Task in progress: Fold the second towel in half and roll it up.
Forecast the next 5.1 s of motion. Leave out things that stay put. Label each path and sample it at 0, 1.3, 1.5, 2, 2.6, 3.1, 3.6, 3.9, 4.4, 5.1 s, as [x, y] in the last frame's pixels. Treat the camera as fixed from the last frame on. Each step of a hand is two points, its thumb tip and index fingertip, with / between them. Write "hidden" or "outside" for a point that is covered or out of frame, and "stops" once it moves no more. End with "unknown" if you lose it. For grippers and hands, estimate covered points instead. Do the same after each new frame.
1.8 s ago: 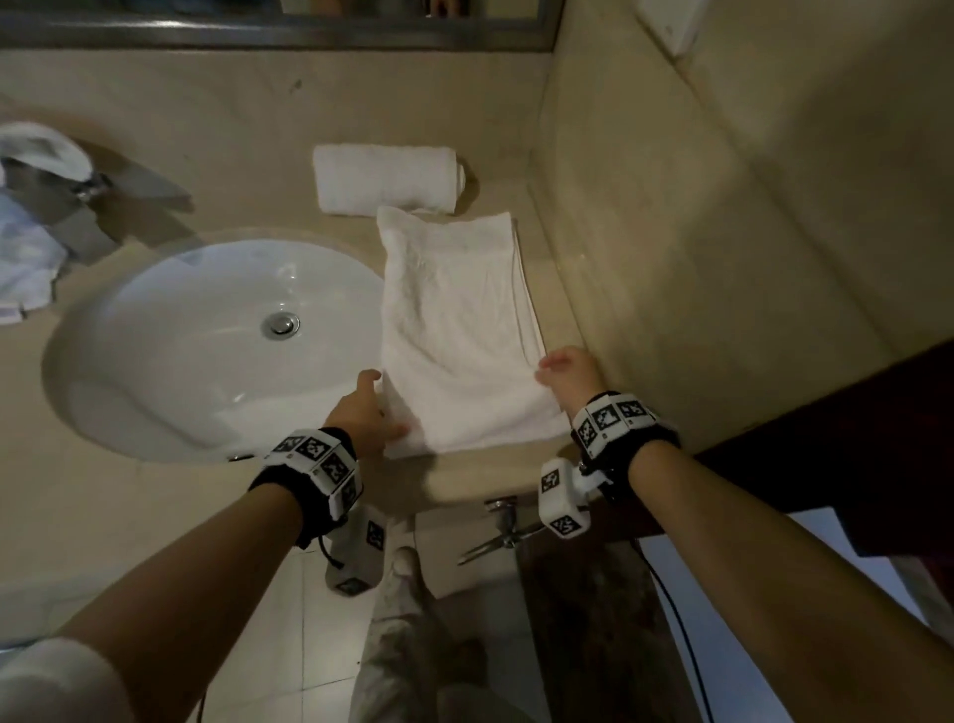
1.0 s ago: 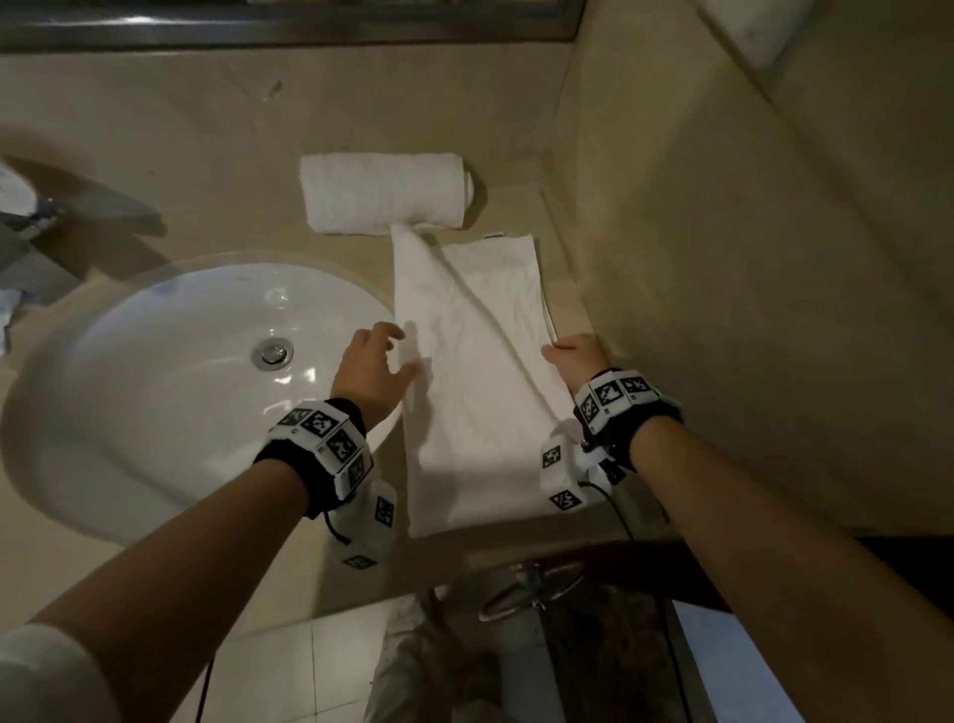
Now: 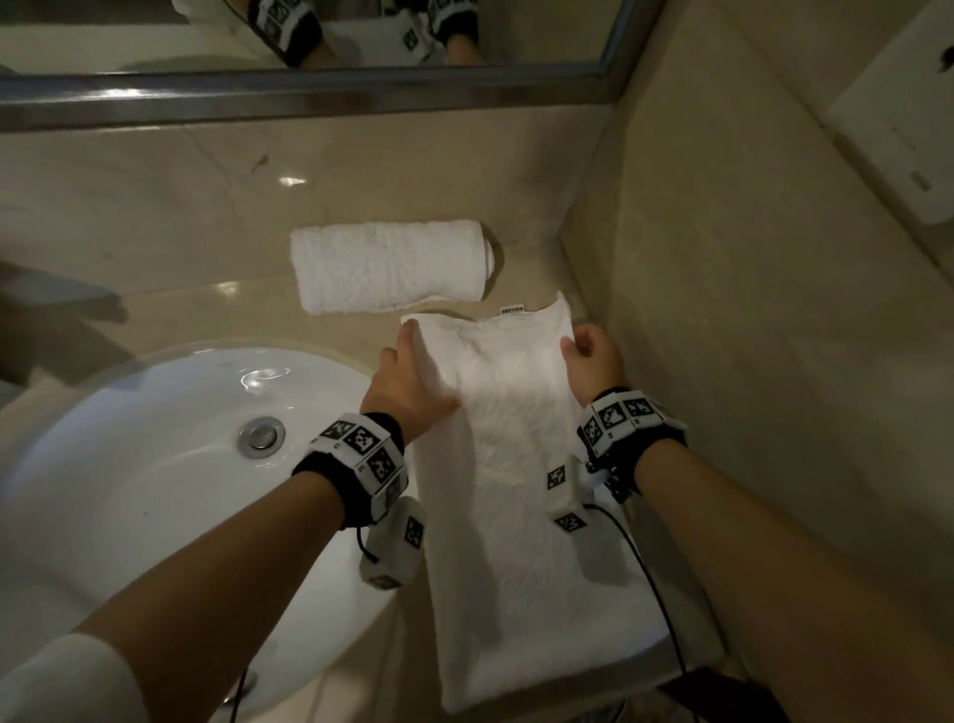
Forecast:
plain white hand towel: [514, 484] [503, 490] [506, 489] [518, 522] [522, 532] [518, 522] [514, 513] [524, 536] [535, 561] [549, 566]
left hand: [461, 391]/[409, 320] [489, 478]/[472, 415] [467, 537]/[452, 473] [485, 680]/[468, 601] [494, 679]/[477, 636] [433, 633]/[444, 607] [449, 678]/[439, 629] [473, 642]/[447, 623] [465, 628]/[452, 603] [501, 663]/[468, 613]
right hand: [567, 338]/[564, 341] [521, 475]/[516, 420] [585, 516]/[586, 460] [581, 646]/[576, 568] [552, 696]/[534, 617] [577, 600]/[569, 584] [571, 646]/[561, 593] [562, 616]/[557, 580] [574, 619]/[559, 605] [560, 644]/[566, 611]

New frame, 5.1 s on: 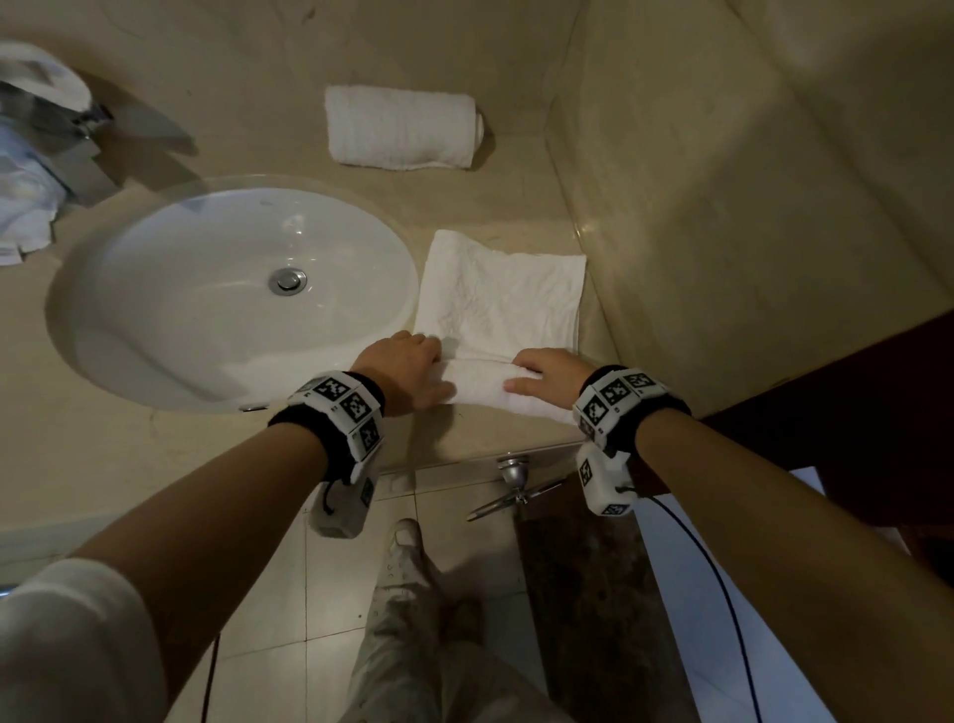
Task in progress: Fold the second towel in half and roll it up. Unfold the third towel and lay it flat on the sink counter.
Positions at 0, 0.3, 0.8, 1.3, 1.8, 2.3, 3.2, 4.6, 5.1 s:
plain white hand towel: [499, 325] [495, 330] [502, 332] [496, 330] [509, 341] [505, 349] [505, 306] [456, 204] [439, 187]
left hand: [455, 383]/[435, 359] [454, 353]/[438, 355] [470, 395]/[462, 347] [475, 344]/[471, 326] [456, 385]/[476, 337] [483, 333]/[487, 310] [482, 310]/[484, 244] [420, 175]/[428, 134] [390, 169]/[396, 122]
right hand: [503, 382]/[513, 377] [508, 360]/[517, 364] [501, 347]/[532, 357] [515, 377]/[509, 329] [517, 354]/[515, 330] [524, 327]/[535, 312] [522, 333]/[521, 256] [494, 190]/[467, 142] [427, 131]/[447, 128]

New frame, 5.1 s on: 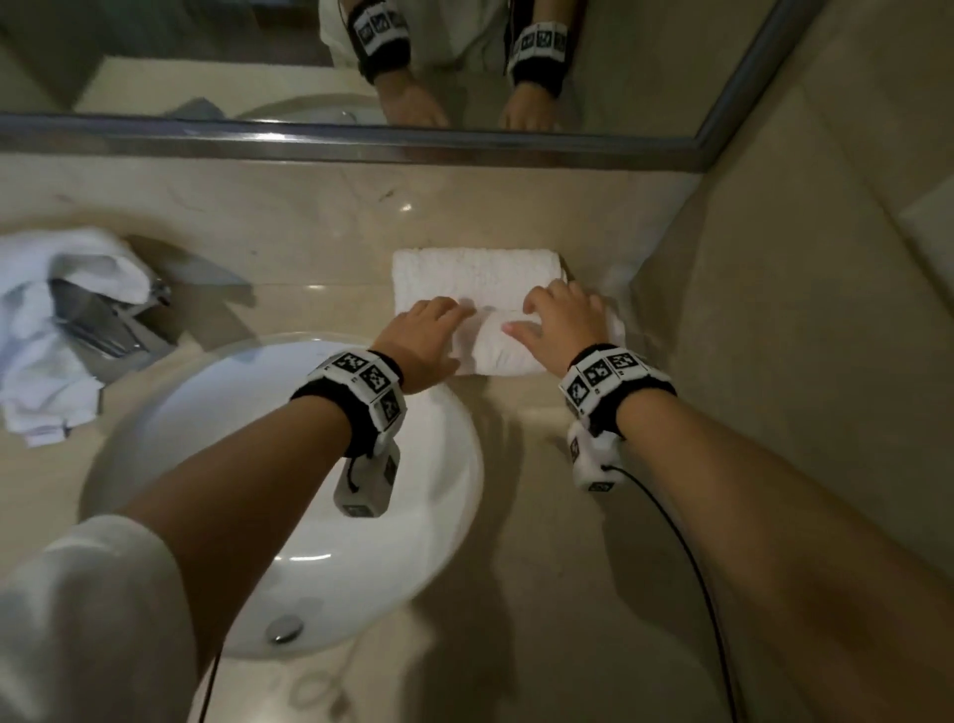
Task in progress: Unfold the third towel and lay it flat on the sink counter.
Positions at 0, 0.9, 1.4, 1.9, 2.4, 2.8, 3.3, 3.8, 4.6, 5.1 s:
plain white hand towel: [507, 341] [540, 343] stops
white towel with red flower logo: [52, 321] [52, 321] [55, 308] outside outside outside [112, 584] outside hidden outside
left hand: [459, 362]/[470, 305] outside outside outside outside outside unknown
right hand: [505, 322]/[527, 310] outside outside/[21, 293] outside outside outside outside/[148, 597] unknown

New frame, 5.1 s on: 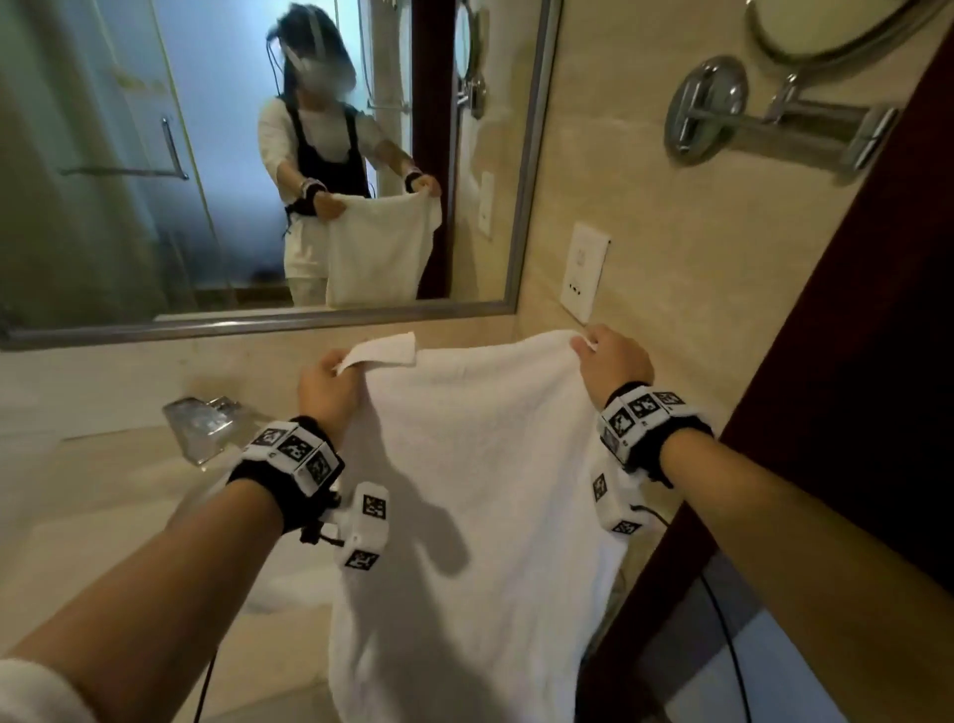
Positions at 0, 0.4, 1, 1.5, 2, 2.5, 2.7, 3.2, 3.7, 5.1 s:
white towel with red flower logo: [470, 529] [473, 514] [469, 521] [474, 534] [473, 532] [475, 536] [480, 534] [484, 545] [448, 562] [477, 547]
left hand: [361, 358]/[370, 352] [387, 422]/[394, 436] [377, 444]/[365, 446] [457, 471]/[453, 449] [441, 456]/[435, 439] [439, 458]/[436, 441] [415, 482]/[390, 481] [386, 615]/[365, 621] [304, 616]/[290, 620] [438, 474]/[436, 457]
right hand: [578, 332]/[585, 337] [535, 399]/[541, 393] [515, 428]/[516, 426] [504, 476]/[520, 458] [492, 459]/[499, 431] [514, 472]/[515, 473] [525, 490]/[531, 494] [558, 537]/[564, 532] [540, 563]/[537, 543] [493, 475]/[492, 449]

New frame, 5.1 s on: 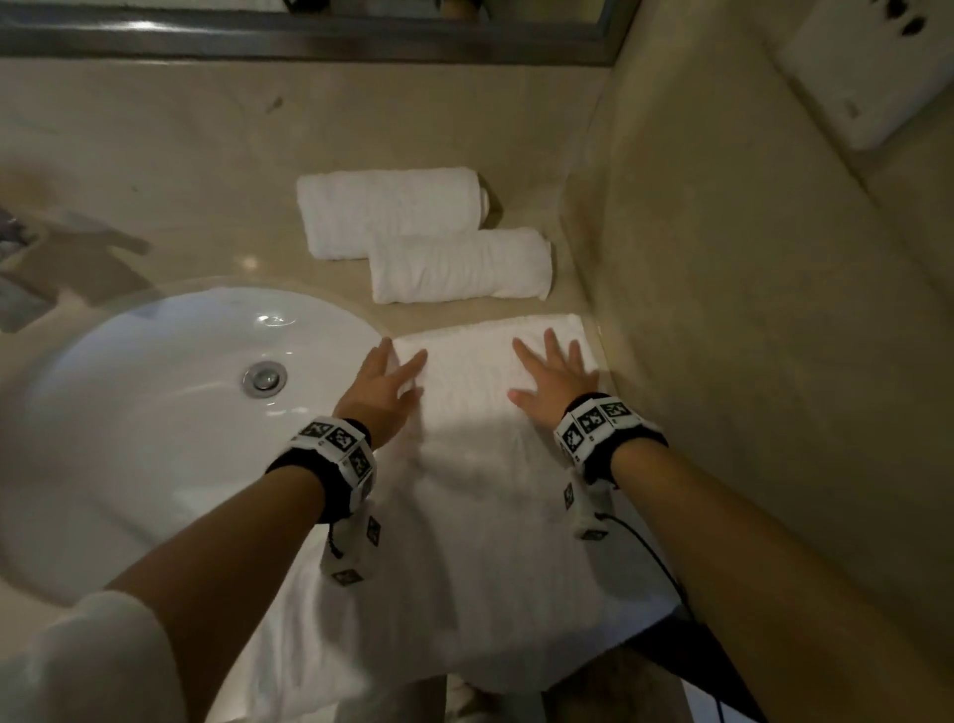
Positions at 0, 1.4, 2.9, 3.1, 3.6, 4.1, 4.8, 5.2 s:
white towel with red flower logo: [470, 507] [480, 533] [483, 521] [481, 517] [486, 665] [468, 584] [466, 556] outside
left hand: [421, 387]/[421, 350] [321, 519]/[297, 487] [319, 712]/[303, 676] outside/[304, 701] outside [266, 648]/[223, 600] outside/[288, 717] outside
right hand: [510, 393]/[516, 342] [545, 483]/[543, 434] [582, 634]/[591, 612] [586, 637]/[597, 618] [640, 660]/[643, 666] [615, 557]/[625, 526] [588, 657]/[607, 637] [734, 697]/[742, 667]

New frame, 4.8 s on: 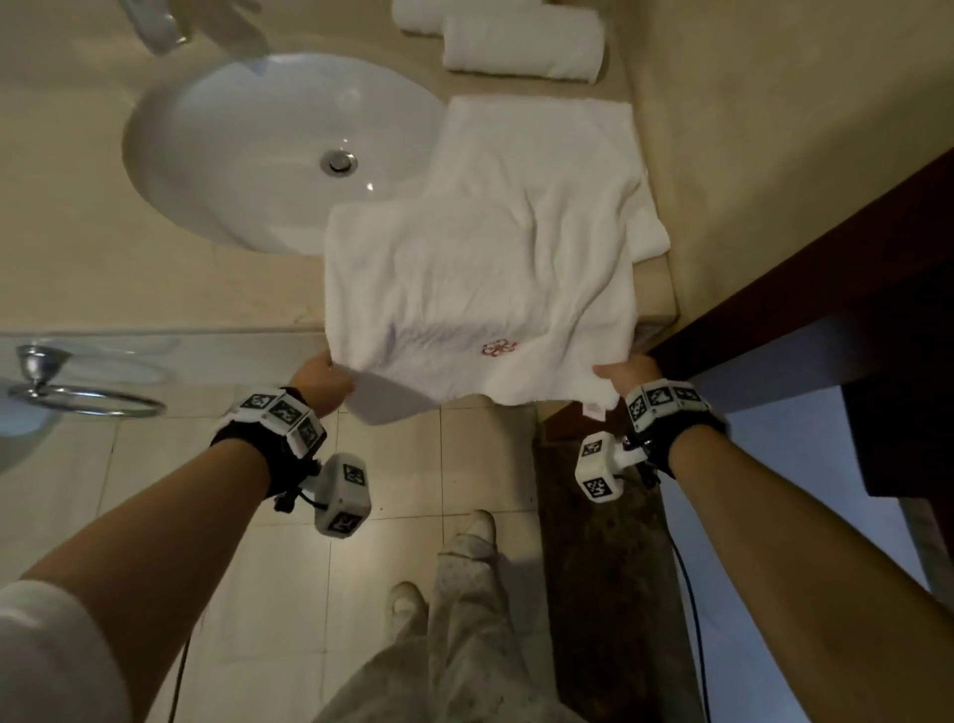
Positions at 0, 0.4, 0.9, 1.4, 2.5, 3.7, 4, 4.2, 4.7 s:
white towel with red flower logo: [499, 261] [500, 268] [482, 191] [497, 214] [490, 208] [495, 204] [494, 190] [495, 197] [492, 216]
left hand: [348, 381]/[349, 366] [275, 313]/[285, 294] outside [298, 93]/[281, 83] [389, 93]/[375, 97] [493, 122]/[481, 110] [482, 53]/[474, 68] [481, 64]/[483, 73] [483, 115]/[477, 115]
right hand: [589, 367]/[607, 370] [701, 296]/[711, 280] outside [736, 73]/[730, 84] [601, 113]/[599, 128] [612, 81]/[599, 94] [606, 94]/[598, 106] [605, 101]/[607, 109] [607, 131]/[607, 138]

